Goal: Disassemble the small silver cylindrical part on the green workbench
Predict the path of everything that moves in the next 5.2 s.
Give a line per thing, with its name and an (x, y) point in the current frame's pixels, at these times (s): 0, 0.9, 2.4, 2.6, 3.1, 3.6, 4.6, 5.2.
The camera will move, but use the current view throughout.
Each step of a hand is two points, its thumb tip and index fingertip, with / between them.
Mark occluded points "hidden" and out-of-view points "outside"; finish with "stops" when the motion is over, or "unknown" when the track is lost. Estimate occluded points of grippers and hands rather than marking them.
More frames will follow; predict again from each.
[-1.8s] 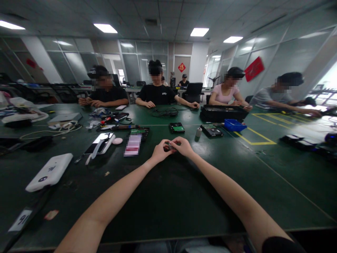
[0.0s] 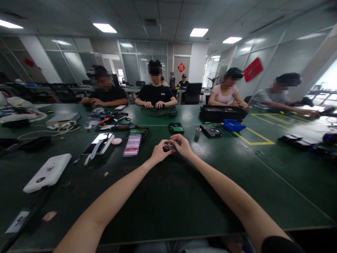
right hand: (172, 140)/(171, 138) (171, 141)/(172, 140) (170, 144)/(173, 140) (170, 142)/(174, 139) (176, 137)/(181, 136) (178, 144)/(181, 143) (172, 141)/(170, 142) (171, 142)/(169, 142)

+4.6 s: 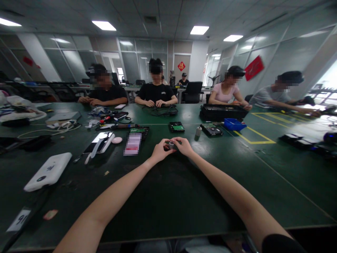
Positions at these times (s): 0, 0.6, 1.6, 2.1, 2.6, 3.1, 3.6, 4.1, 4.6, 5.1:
right hand: (173, 140)/(170, 141) (171, 141)/(170, 141) (169, 144)/(170, 143) (169, 142)/(168, 142) (177, 143)/(177, 143) (178, 145)/(178, 143) (174, 137)/(175, 135) (172, 141)/(172, 140) stops

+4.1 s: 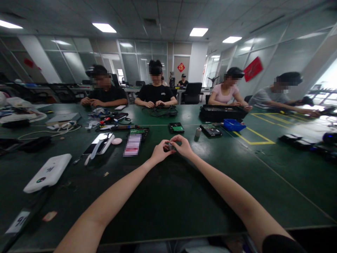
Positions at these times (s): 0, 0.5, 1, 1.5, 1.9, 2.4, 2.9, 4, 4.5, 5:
right hand: (172, 141)/(172, 141) (170, 143)/(172, 139) (170, 143)/(173, 141) (171, 141)/(173, 141) (171, 140)/(174, 140) (179, 145)/(180, 143) (179, 141)/(179, 141) (171, 141)/(170, 142) stops

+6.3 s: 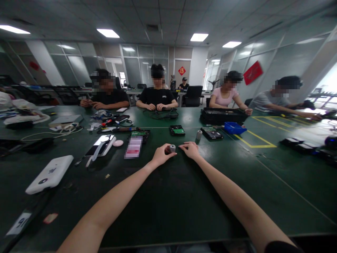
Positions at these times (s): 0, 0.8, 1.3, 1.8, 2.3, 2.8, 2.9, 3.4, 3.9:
left hand: (176, 154)/(173, 147) (174, 150)/(173, 144) (174, 149)/(174, 144) (173, 149)/(173, 144) (173, 149)/(173, 144) (173, 146)/(173, 145) (173, 145)/(173, 145) (166, 150)/(165, 148) (173, 143)/(174, 144)
right hand: (180, 146)/(180, 146) (173, 142)/(171, 143) (173, 144)/(172, 144) (173, 144)/(171, 144) (176, 142)/(172, 143) (176, 148)/(171, 145) (173, 151)/(170, 146) (170, 151)/(172, 146) (170, 152)/(169, 148)

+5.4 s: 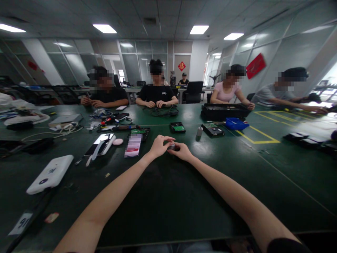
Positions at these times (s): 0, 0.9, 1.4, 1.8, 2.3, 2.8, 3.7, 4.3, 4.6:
left hand: (172, 143)/(175, 140) (164, 143)/(163, 140) (165, 143)/(165, 139) (171, 142)/(170, 139) (172, 142)/(170, 138) (173, 143)/(171, 139) (172, 143)/(169, 140) (165, 144)/(162, 143) (165, 148)/(163, 144)

